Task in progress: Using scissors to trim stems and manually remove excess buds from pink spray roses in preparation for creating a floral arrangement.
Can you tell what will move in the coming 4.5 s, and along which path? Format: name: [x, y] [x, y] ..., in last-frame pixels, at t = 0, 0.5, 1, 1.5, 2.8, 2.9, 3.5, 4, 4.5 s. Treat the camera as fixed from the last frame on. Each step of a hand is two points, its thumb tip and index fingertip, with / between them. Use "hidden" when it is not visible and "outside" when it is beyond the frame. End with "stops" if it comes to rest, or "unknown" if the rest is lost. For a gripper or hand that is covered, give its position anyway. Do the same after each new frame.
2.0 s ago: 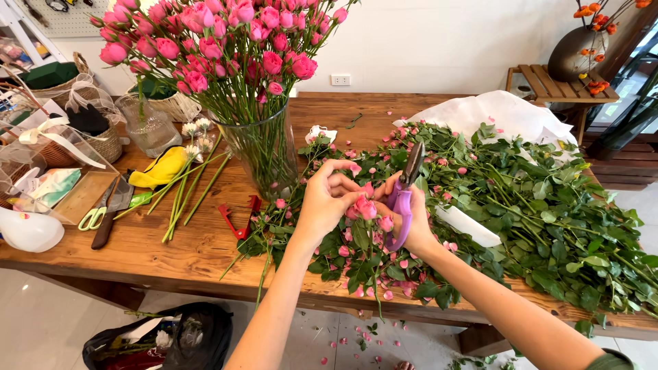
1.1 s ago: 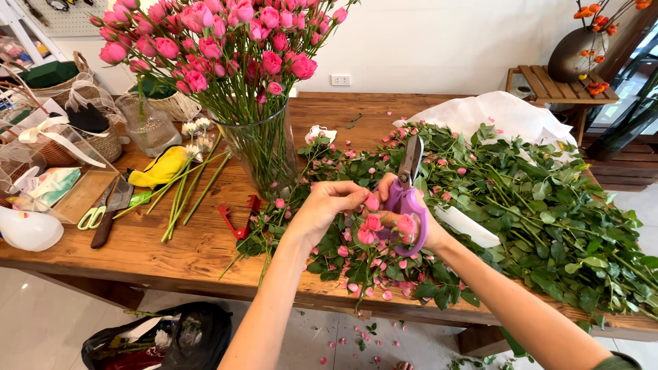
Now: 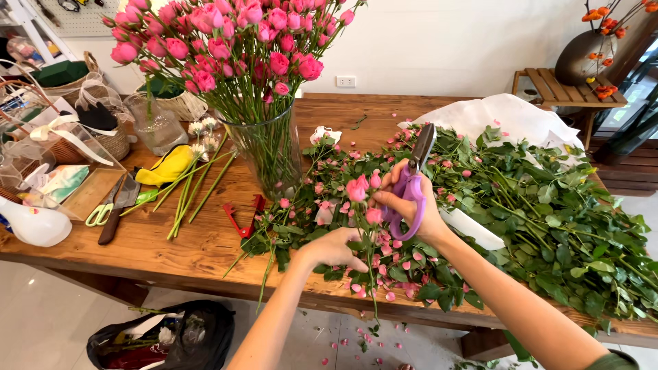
purple-handled scissors: [411, 181] [423, 178] [431, 174] [440, 183] [411, 178] [409, 178] [429, 183] [422, 187] [427, 181]
pink spray rose stem: [369, 238] [375, 231] [365, 216] [382, 228] [379, 215] [379, 217] [376, 228] [375, 235] [382, 227]
left hand: [363, 268]/[365, 249] [377, 243]/[363, 231] [363, 181]/[362, 176] [364, 171]/[360, 162] [381, 164]/[374, 169] [380, 165]/[374, 173] [354, 205]/[357, 191] [383, 196]/[383, 188] [360, 178]/[366, 178]
right hand: [371, 194]/[390, 183] [388, 183]/[406, 175] [392, 178]/[415, 170] [403, 170]/[432, 166] [378, 176]/[394, 172] [376, 175]/[393, 171] [391, 199]/[402, 184] [385, 207]/[393, 188] [390, 202]/[399, 182]

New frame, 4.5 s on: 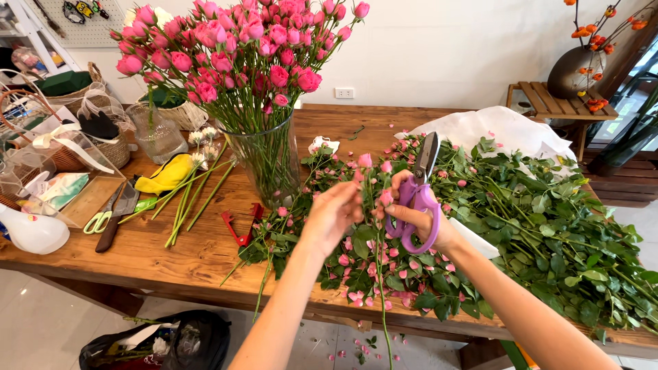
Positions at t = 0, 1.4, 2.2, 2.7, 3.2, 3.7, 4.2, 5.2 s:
purple-handled scissors: [421, 191] [352, 203] [302, 131] [265, 119] [274, 107] [271, 108] [288, 112] [463, 181]
pink spray rose stem: [377, 236] [267, 238] outside outside [238, 66] [256, 86] [269, 88] hidden
left hand: [356, 188]/[362, 188] [260, 262]/[257, 267] outside/[35, 35] outside/[133, 16] [252, 100]/[254, 111] [263, 125]/[255, 134] [266, 124]/[262, 128] [369, 126]/[360, 131]
right hand: [385, 212]/[394, 192] [325, 229]/[325, 204] [288, 149]/[271, 128] [253, 127]/[253, 115] [268, 117]/[259, 109] [253, 120]/[246, 102] [277, 131]/[281, 110] [457, 195]/[456, 190]

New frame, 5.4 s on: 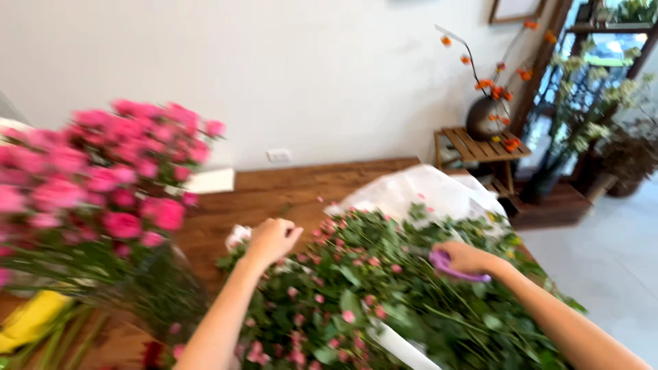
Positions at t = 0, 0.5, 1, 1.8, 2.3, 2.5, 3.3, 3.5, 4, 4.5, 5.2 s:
purple-handled scissors: [444, 264] [443, 270] [448, 269] [472, 240] [482, 226] [475, 264] [465, 271] [472, 261] [459, 251] [428, 259] [399, 265]
leafy spray rose stem with pink buds: hidden hidden [431, 263] [445, 236] [450, 215] [455, 263] [453, 271] [446, 268] [430, 253] [401, 258] [369, 265]
left hand: [299, 232]/[292, 240] [336, 238]/[333, 248] [414, 301]/[411, 281] [399, 279]/[411, 273] [405, 250]/[411, 241] [413, 287]/[408, 274] [405, 271]/[407, 273] [412, 249]/[412, 253] [398, 226]/[395, 232] [393, 272]/[383, 291] [362, 264]/[360, 266]
right hand: [435, 273]/[435, 263] [441, 277]/[438, 266] [447, 268]/[450, 275] [472, 245]/[467, 246] [471, 238]/[471, 231] [478, 269]/[470, 265] [462, 275]/[460, 273] [461, 267]/[462, 264] [441, 260]/[435, 255] [409, 264]/[415, 262] [378, 273]/[385, 264]

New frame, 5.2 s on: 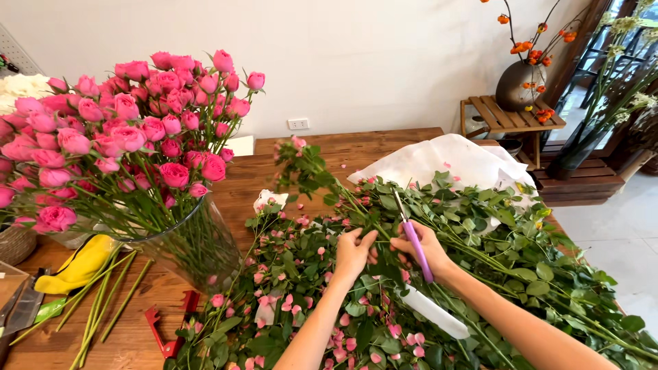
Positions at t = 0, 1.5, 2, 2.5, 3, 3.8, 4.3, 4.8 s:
purple-handled scissors: [412, 235] [428, 244] [425, 264] [419, 269] [418, 248] [429, 218] [437, 251] [450, 239]
leafy spray rose stem with pink buds: [382, 232] [405, 235] [390, 242] [382, 257] [394, 248] [406, 221] [389, 233] [413, 229]
left hand: [376, 231]/[372, 233] [364, 220]/[364, 220] [359, 207]/[357, 199] [338, 208]/[339, 211] [378, 241]/[376, 227] [369, 273]/[361, 250] [368, 201]/[369, 204] [408, 203]/[408, 206]
right hand: [391, 241]/[399, 233] [418, 248]/[422, 250] [408, 271]/[420, 273] [399, 278]/[412, 275] [396, 255]/[399, 253] [407, 225]/[416, 219] [422, 269]/[427, 253] [429, 251]/[437, 245]

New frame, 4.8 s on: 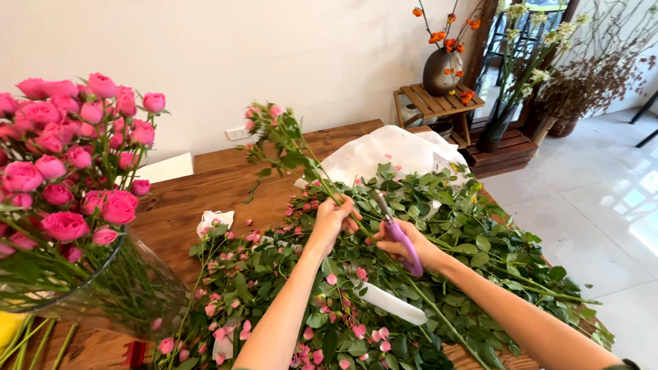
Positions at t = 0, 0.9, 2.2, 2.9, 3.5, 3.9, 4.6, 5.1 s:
purple-handled scissors: [395, 229] [452, 243] [424, 224] [370, 234] [354, 245] [366, 211] [335, 232] [360, 204]
leafy spray rose stem with pink buds: [360, 226] [313, 213] [319, 230] [326, 243] [320, 234] [309, 248] [313, 241] [310, 243]
left hand: [352, 201]/[353, 203] [284, 189]/[284, 191] [319, 212]/[326, 210] [328, 244]/[334, 250] [323, 230]/[328, 232] [316, 252]/[316, 246] [320, 240]/[321, 236] [315, 240]/[318, 241]
right hand: [378, 245]/[384, 238] [436, 254]/[435, 247] [404, 231]/[407, 233] [372, 209]/[364, 222] [328, 252]/[341, 249] [340, 211]/[354, 199] [329, 242]/[331, 238] [346, 211]/[354, 202]

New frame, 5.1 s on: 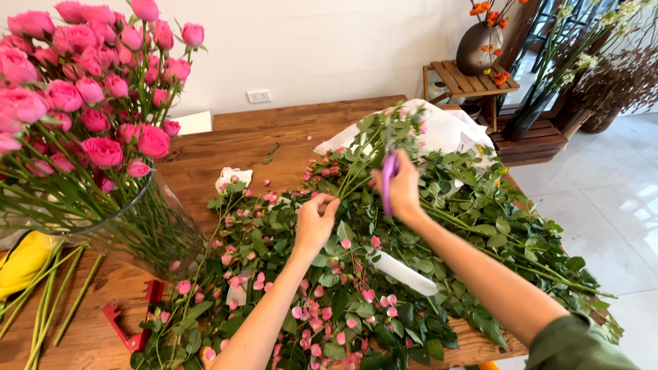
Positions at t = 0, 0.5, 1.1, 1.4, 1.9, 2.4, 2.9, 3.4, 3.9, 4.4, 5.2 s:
purple-handled scissors: [389, 170] [410, 183] [373, 207] [388, 204] [377, 194] [380, 160] [386, 229] [388, 256] [381, 227] [374, 218] [360, 213]
leafy spray rose stem with pink buds: [333, 203] [310, 216] [325, 210] [316, 218] [352, 200] [371, 160] [379, 232] [373, 267] [367, 234] [354, 224] [345, 226]
left hand: [338, 201]/[341, 203] [304, 204]/[317, 215] [322, 204]/[333, 210] [320, 219]/[320, 215] [346, 211]/[350, 209] [355, 106]/[349, 95] [350, 247]/[347, 237] [316, 244]/[315, 245] [324, 228]/[327, 231] [260, 195]/[248, 190] [299, 197]/[282, 183]
right hand: [373, 175]/[383, 167] [387, 183]/[399, 182] [356, 209]/[364, 199] [367, 201]/[374, 204] [352, 192]/[365, 186] [366, 178]/[367, 160] [387, 238]/[383, 227] [370, 272]/[379, 260] [360, 240]/[371, 223] [355, 225]/[365, 216] [339, 224]/[349, 211]

